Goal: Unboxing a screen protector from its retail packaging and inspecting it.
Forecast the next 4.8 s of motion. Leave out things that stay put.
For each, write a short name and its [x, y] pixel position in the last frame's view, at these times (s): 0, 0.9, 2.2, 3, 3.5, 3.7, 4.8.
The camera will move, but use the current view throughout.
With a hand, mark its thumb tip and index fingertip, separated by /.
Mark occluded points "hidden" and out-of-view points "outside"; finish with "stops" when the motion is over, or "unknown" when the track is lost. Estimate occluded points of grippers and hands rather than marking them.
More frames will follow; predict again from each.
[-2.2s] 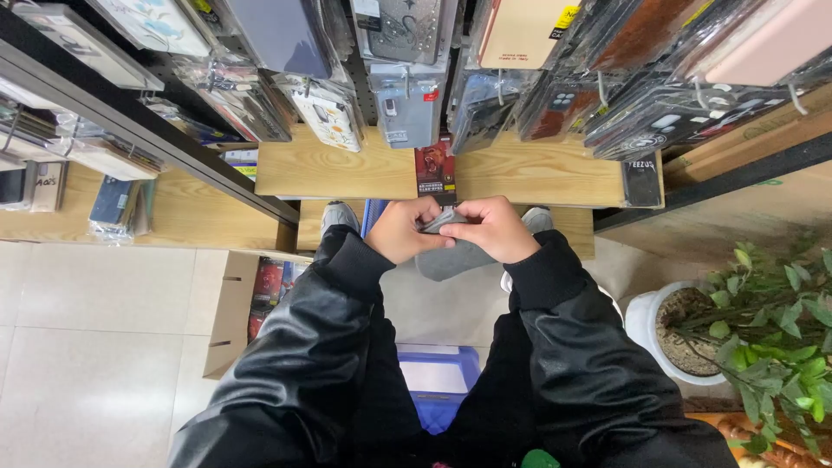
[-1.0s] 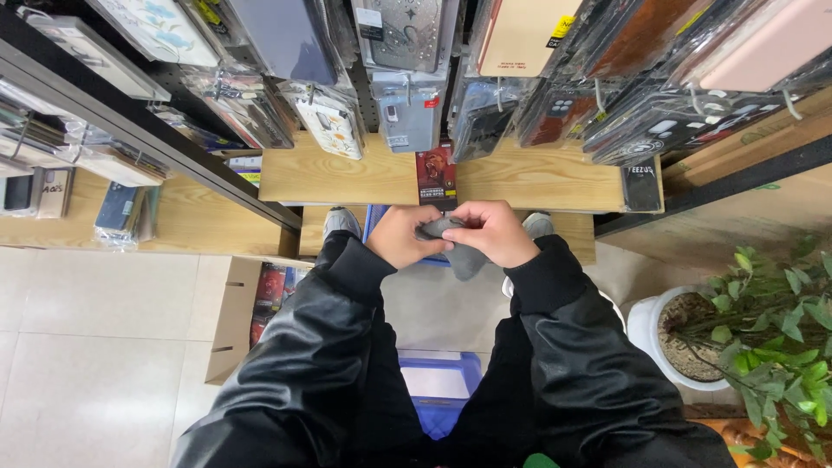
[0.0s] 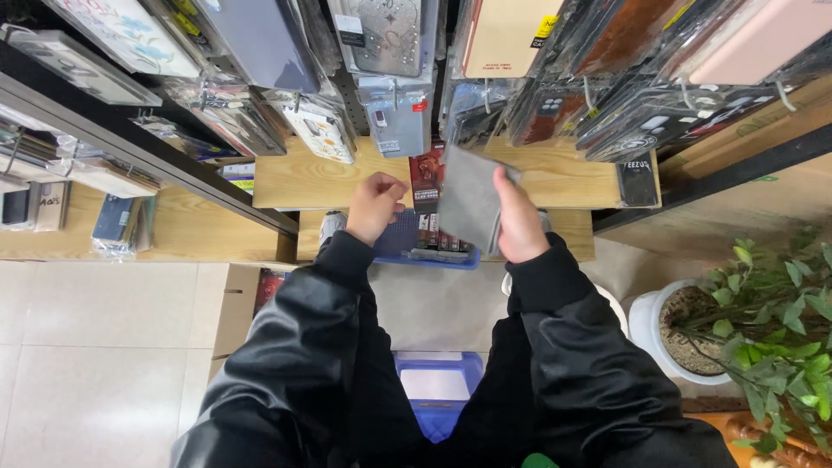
gray cleaning cloth: [471, 199] [530, 177] [429, 220] [422, 240] [433, 216] [393, 267] [395, 267]
red and black screen protector box: [428, 178] [477, 232] [404, 238] [392, 244] [399, 257] [382, 220] [373, 213]
left hand: [407, 186]/[404, 188] [481, 260]/[464, 250] [411, 232]/[416, 190] [398, 245]/[411, 203] [415, 245]/[430, 212] [348, 209]/[388, 189] [352, 210]/[406, 199]
right hand: [486, 159]/[489, 172] [549, 163]/[544, 167] [416, 277]/[416, 214] [407, 301]/[401, 237] [412, 277]/[412, 214] [374, 340]/[357, 286] [368, 330]/[354, 280]

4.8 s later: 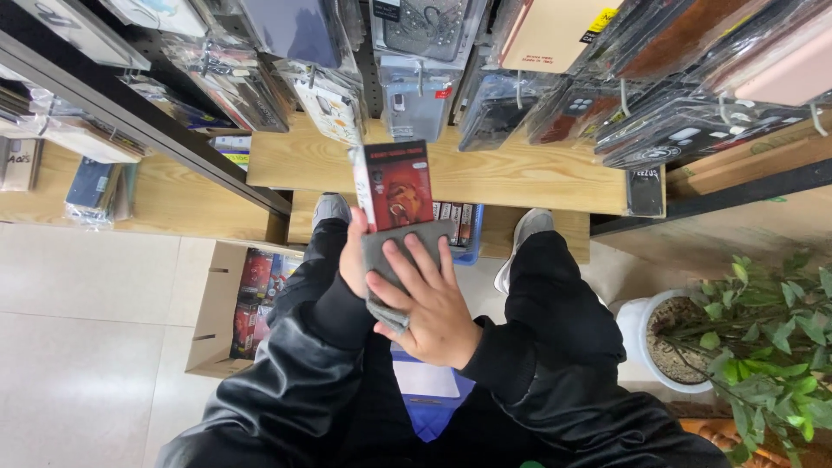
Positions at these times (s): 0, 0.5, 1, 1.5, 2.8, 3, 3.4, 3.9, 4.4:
gray cleaning cloth: [406, 266] [494, 206] [476, 257] [496, 250] [492, 223] [429, 258] [465, 219] [416, 276] [484, 228]
red and black screen protector box: [398, 212] [450, 271] [449, 302] [458, 301] [433, 253] [416, 235] [440, 284] [397, 212] [454, 292]
left hand: [365, 201]/[420, 193] [441, 269]/[463, 231] [439, 313]/[466, 249] [451, 313]/[472, 250] [403, 230]/[427, 195] [389, 219]/[405, 187] [439, 245]/[455, 221] [352, 200]/[379, 187] [459, 261]/[476, 242]
right hand: [373, 330]/[362, 278] [515, 238]/[491, 178] [502, 335]/[463, 273] [514, 312]/[468, 259] [526, 202]/[503, 197] [422, 326]/[401, 260] [448, 264]/[456, 208] [396, 338]/[384, 286] [478, 268]/[489, 206]

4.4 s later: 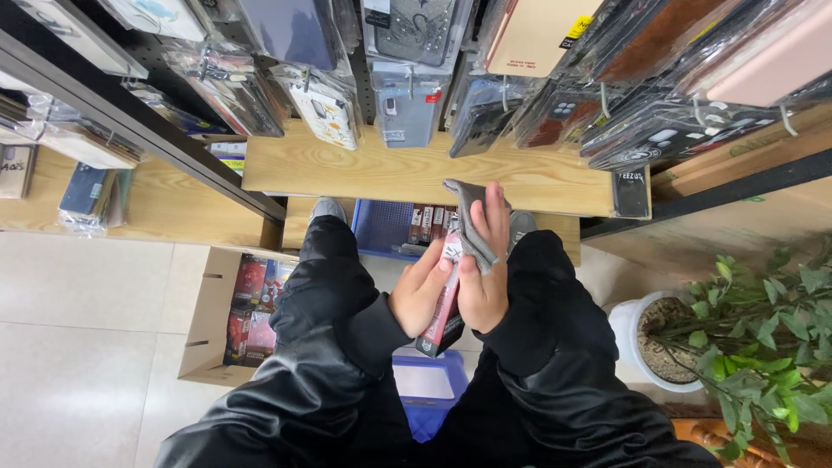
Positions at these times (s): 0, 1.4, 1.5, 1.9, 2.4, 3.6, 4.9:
gray cleaning cloth: [473, 224] [424, 252] [401, 271] [388, 287] [480, 241] [477, 232] [431, 257]
red and black screen protector box: [446, 289] [414, 231] [392, 216] [362, 220] [424, 253] [443, 311] [431, 199]
left hand: [450, 258]/[466, 240] [402, 227]/[412, 188] [362, 210]/[403, 190] [332, 205]/[370, 202] [426, 229]/[404, 206] [451, 269]/[465, 253] [411, 170]/[449, 197]
right hand: [468, 263]/[478, 203] [407, 322]/[397, 264] [386, 340]/[371, 287] [394, 339]/[378, 290] [493, 282]/[501, 254] [477, 290]/[447, 238] [440, 330]/[401, 275]

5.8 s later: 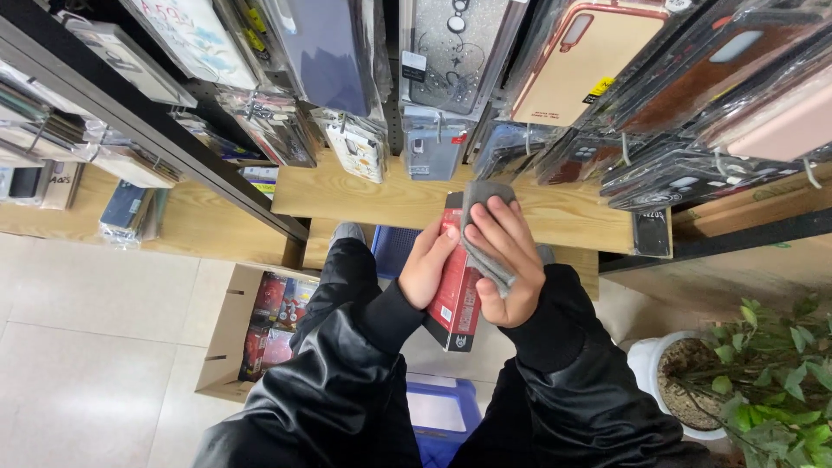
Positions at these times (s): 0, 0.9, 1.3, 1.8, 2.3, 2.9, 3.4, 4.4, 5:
gray cleaning cloth: [487, 231] [478, 233] [428, 291] [465, 247] [447, 263] [474, 253] [485, 235] [466, 228] [465, 228]
red and black screen protector box: [456, 276] [452, 281] [428, 235] [443, 274] [439, 250] [451, 293] [459, 296] [441, 288] [439, 293]
left hand: [461, 226]/[475, 217] [453, 236]/[464, 218] [409, 208]/[435, 223] [443, 226]/[457, 214] [424, 220]/[446, 219] [448, 239]/[464, 229] [470, 256]/[473, 217] [446, 242]/[458, 215] [434, 242]/[453, 232]
right hand: [481, 284]/[468, 225] [478, 276]/[459, 226] [428, 359]/[399, 304] [463, 295]/[443, 246] [438, 324]/[417, 270] [472, 305]/[447, 262] [490, 249]/[481, 209] [444, 275]/[448, 218] [439, 280]/[432, 225]

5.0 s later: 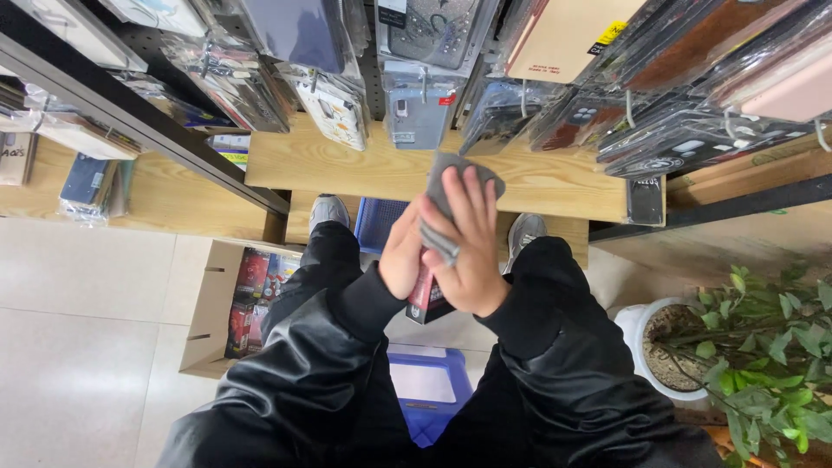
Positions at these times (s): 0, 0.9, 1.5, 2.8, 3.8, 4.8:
gray cleaning cloth: [455, 202] [500, 197] [443, 225] [411, 235] [440, 221] [488, 189]
red and black screen protector box: [428, 270] [451, 256] [394, 195] [367, 177] [425, 189] [443, 247]
left hand: [422, 216]/[442, 204] [467, 277]/[463, 217] [359, 177]/[356, 155] [335, 167]/[338, 153] [402, 177]/[426, 176] [447, 222]/[479, 227]
right hand: [427, 259]/[419, 199] [516, 189]/[483, 189] [426, 243]/[437, 192] [401, 280]/[397, 233] [410, 269]/[407, 212] [456, 230]/[466, 175]

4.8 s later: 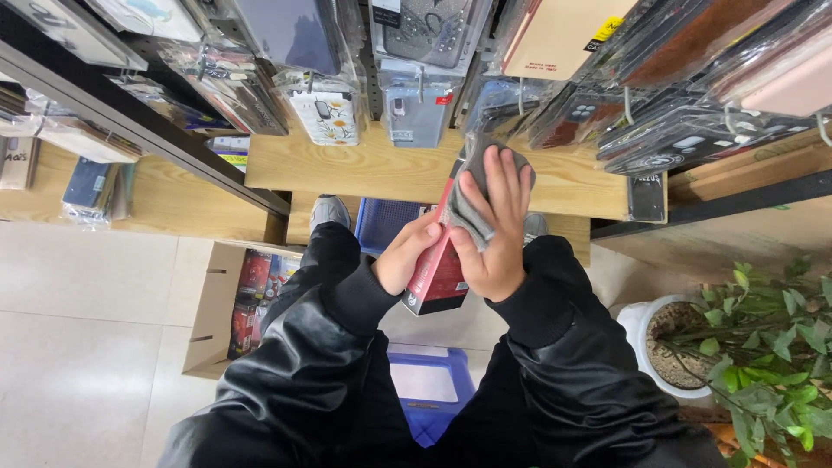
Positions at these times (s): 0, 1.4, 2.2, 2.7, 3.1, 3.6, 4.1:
gray cleaning cloth: [484, 189] [420, 230] [465, 187] [420, 221] [425, 216] [419, 215] [476, 178]
red and black screen protector box: [439, 247] [408, 179] [433, 232] [410, 177] [411, 170] [404, 165] [439, 246]
left hand: [444, 222]/[476, 226] [368, 169]/[419, 176] [426, 203]/[453, 196] [390, 173]/[415, 181] [392, 164]/[423, 165] [384, 156]/[411, 151] [444, 199]/[470, 204]
right hand: [452, 230]/[462, 175] [388, 283]/[379, 233] [440, 231]/[445, 175] [405, 272]/[391, 229] [408, 266]/[394, 223] [403, 263]/[390, 220] [441, 225]/[443, 172]

